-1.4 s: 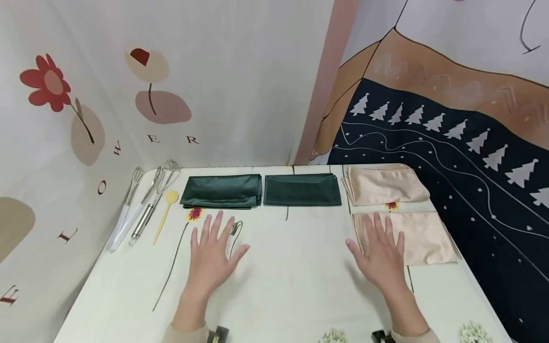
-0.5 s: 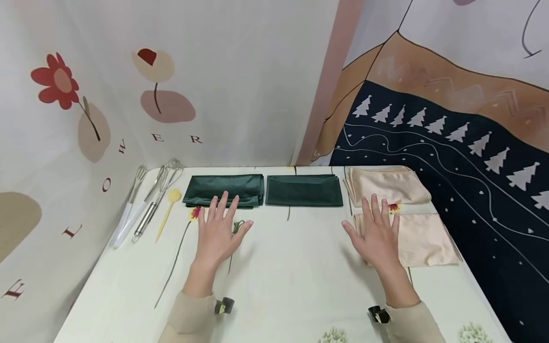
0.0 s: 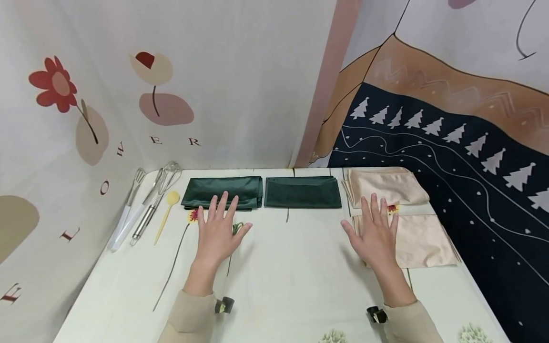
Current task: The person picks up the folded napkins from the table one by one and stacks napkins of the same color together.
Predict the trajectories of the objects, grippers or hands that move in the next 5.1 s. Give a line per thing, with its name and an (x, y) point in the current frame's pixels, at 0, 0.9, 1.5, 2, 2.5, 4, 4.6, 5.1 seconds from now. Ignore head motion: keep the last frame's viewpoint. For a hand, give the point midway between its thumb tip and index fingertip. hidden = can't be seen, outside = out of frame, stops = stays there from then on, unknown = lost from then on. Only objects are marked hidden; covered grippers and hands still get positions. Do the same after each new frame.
left hand: (235, 211) (255, 204) (268, 195) (266, 191) (260, 187) (264, 189) (267, 190) (265, 183)
right hand: (346, 209) (335, 196) (334, 190) (333, 191) (332, 192) (330, 193) (330, 191) (331, 184)

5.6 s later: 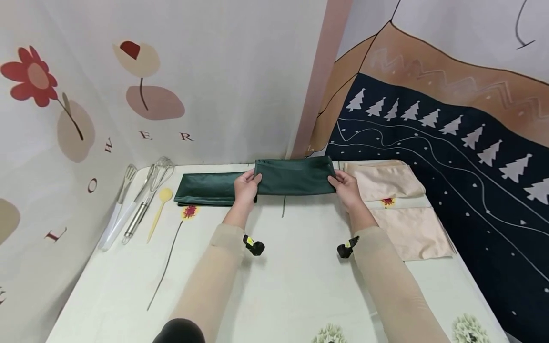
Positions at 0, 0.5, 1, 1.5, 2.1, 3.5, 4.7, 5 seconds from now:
folded dark green napkin: (294, 177) (280, 175) (268, 175) (257, 176) (244, 177) (217, 184) stops
left hand: (251, 171) (237, 168) (223, 167) (212, 168) (200, 169) (174, 172) (172, 184) (170, 181)
right hand: (322, 173) (307, 171) (294, 172) (283, 173) (271, 174) (242, 180) (243, 191) (245, 190)

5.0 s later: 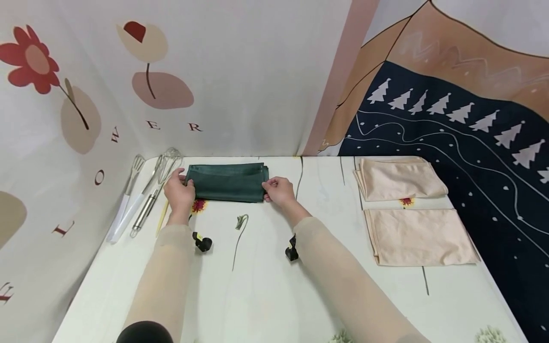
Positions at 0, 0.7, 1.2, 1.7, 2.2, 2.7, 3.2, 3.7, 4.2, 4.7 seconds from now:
left hand: (178, 174) (195, 172) (226, 176) (246, 187) (256, 191) (263, 198) (275, 204) (291, 211) (313, 221) (337, 225)
right hand: (256, 185) (268, 181) (284, 180) (298, 184) (318, 189) (342, 200) (375, 205) (407, 212) (441, 220) (462, 224)

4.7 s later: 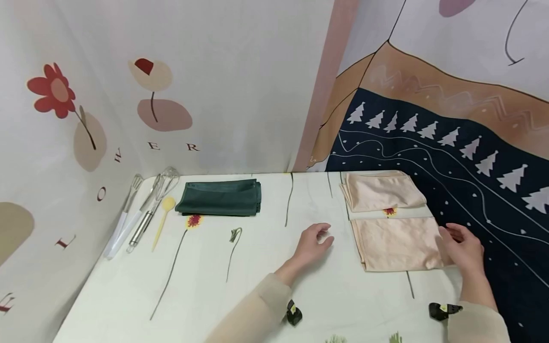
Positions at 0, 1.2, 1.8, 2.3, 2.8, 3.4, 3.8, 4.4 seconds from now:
left hand: (325, 233) (349, 235) (356, 241) (355, 241) (362, 243) (366, 245) (375, 254) (368, 240)
right hand: (439, 227) (435, 236) (425, 242) (427, 244) (431, 244) (425, 242) (426, 242) (419, 240)

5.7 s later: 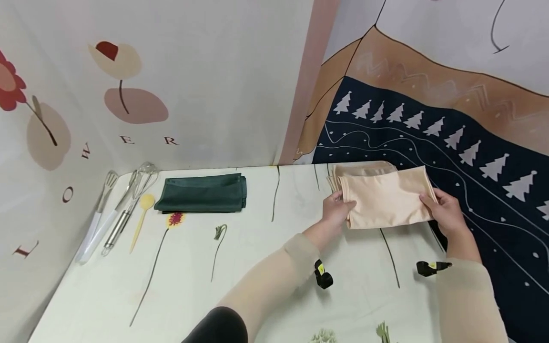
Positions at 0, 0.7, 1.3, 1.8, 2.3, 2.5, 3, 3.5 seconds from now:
folded peach satin napkin: (387, 199) (374, 186) (373, 180) (371, 180) stops
left hand: (345, 196) (336, 183) (337, 178) (335, 176) (334, 177) (332, 178) (338, 189) (323, 189)
right hand: (414, 191) (398, 177) (395, 170) (393, 172) (394, 174) (398, 173) (397, 183) (405, 184)

